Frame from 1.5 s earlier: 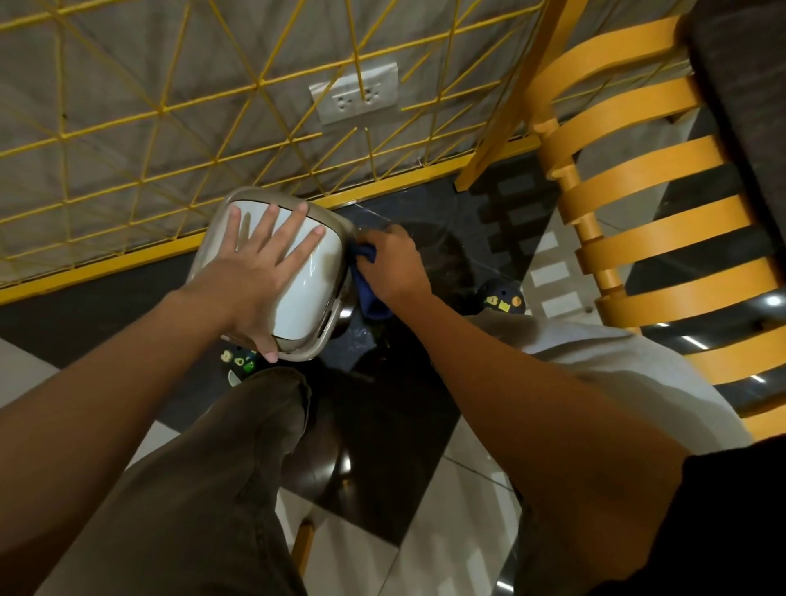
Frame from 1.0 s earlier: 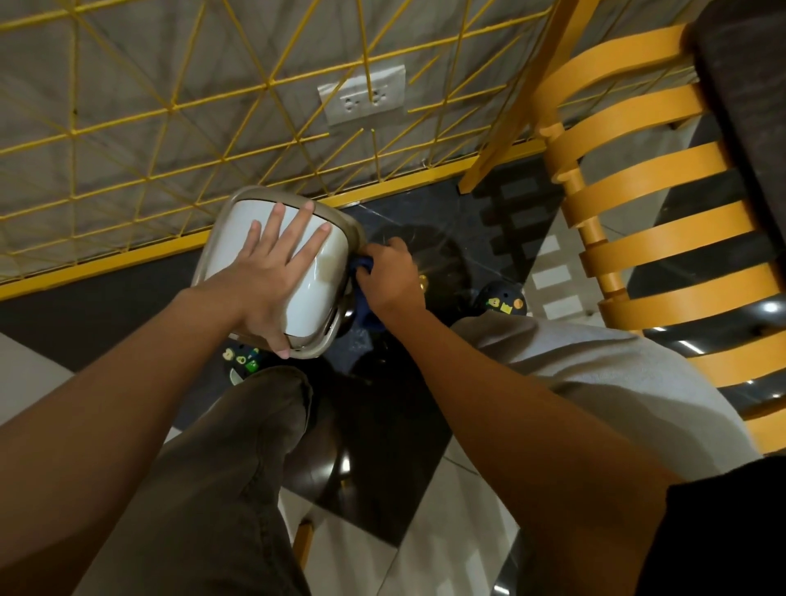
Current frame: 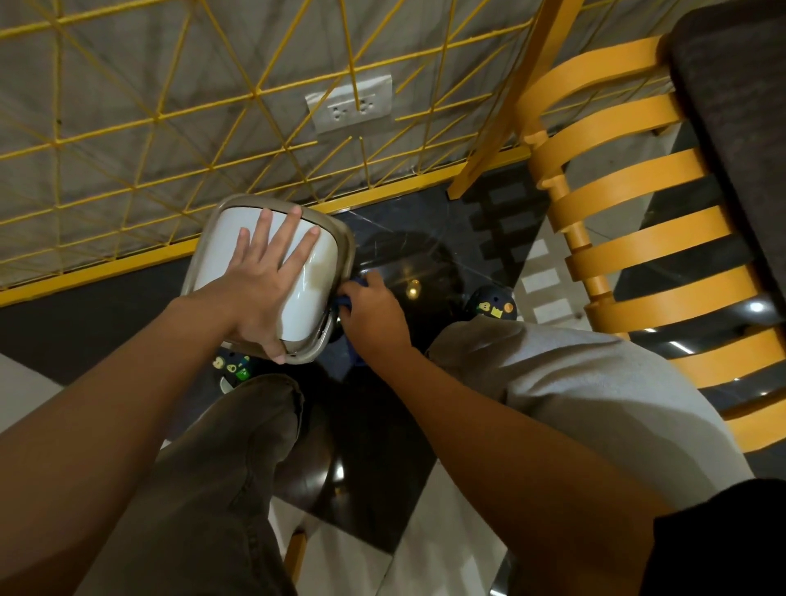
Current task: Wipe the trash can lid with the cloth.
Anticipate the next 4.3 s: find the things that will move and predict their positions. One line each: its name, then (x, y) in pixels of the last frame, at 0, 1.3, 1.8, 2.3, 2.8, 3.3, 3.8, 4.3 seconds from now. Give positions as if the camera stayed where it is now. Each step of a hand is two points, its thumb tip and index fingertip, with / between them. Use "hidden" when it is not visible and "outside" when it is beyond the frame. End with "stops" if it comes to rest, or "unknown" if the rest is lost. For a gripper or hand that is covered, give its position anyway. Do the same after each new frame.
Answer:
blue cloth: (345, 317) (362, 339) (355, 348) (361, 305) (345, 298) (350, 275) (343, 304) (339, 320)
left hand: (293, 367)/(313, 222) (336, 322)/(304, 260) (337, 332)/(345, 344) (267, 282)/(202, 258) (291, 303)/(210, 259) (295, 298)/(212, 256) stops
right hand: (342, 301)/(343, 290) (361, 308)/(354, 297) (350, 313)/(331, 332) (354, 290)/(372, 282) (339, 296)/(356, 284) (350, 271)/(359, 266) (340, 301)/(350, 292) (334, 317)/(342, 305)

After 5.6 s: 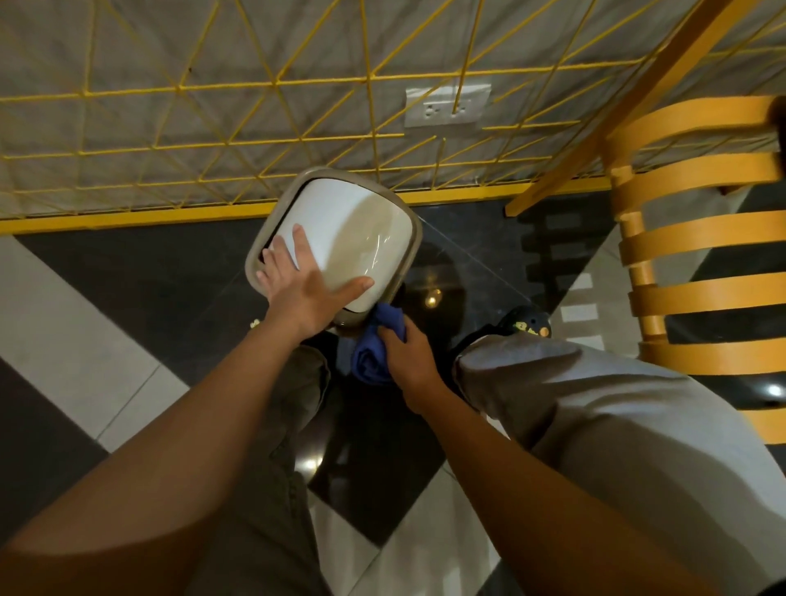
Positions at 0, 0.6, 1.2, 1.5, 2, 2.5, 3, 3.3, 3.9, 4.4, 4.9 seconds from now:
blue cloth: (376, 345) (384, 330) (397, 303) (418, 266) (426, 239) (393, 304) (383, 320) (373, 330) (338, 340) (336, 372) (334, 410)
left hand: (368, 277)/(293, 220) (367, 277)/(294, 220) (366, 279)/(296, 222) (366, 278)/(295, 222) (367, 277)/(297, 221) (367, 278)/(294, 221) (370, 277)/(297, 221) (370, 276)/(297, 219) (368, 272)/(296, 218) (368, 272)/(296, 218) (369, 248)/(298, 196)
right hand: (379, 328)/(375, 315) (395, 368)/(385, 326) (416, 344)/(403, 308) (429, 285)/(413, 250) (434, 260)/(425, 220) (399, 328)/(392, 284) (378, 349)/(381, 307) (368, 360)/(370, 318) (346, 359)/(357, 324) (300, 349)/(313, 321) (305, 387)/(319, 370)

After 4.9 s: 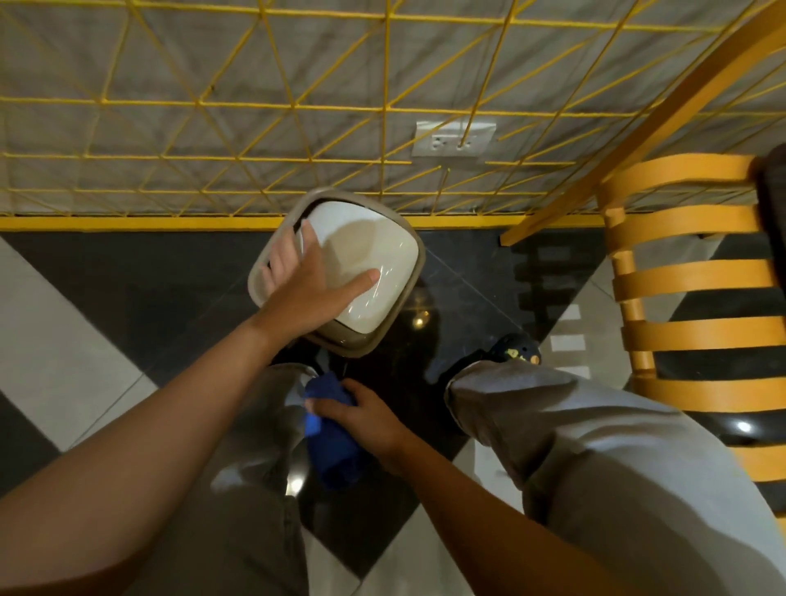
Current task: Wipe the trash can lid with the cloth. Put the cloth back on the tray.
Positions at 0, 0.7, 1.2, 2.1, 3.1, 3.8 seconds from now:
blue cloth: (330, 430) (343, 376) (409, 366) (445, 295) outside outside
small beige trash can with white lid: (338, 272) (345, 276) (357, 285) (361, 285) (356, 268) (356, 268)
left hand: (377, 270)/(309, 214) (348, 209)/(362, 188) (311, 255)/(320, 221) (332, 316)/(305, 274) outside outside
right hand: (303, 406)/(316, 388) (335, 342)/(322, 350) (392, 343)/(388, 319) (427, 274)/(421, 279) outside outside

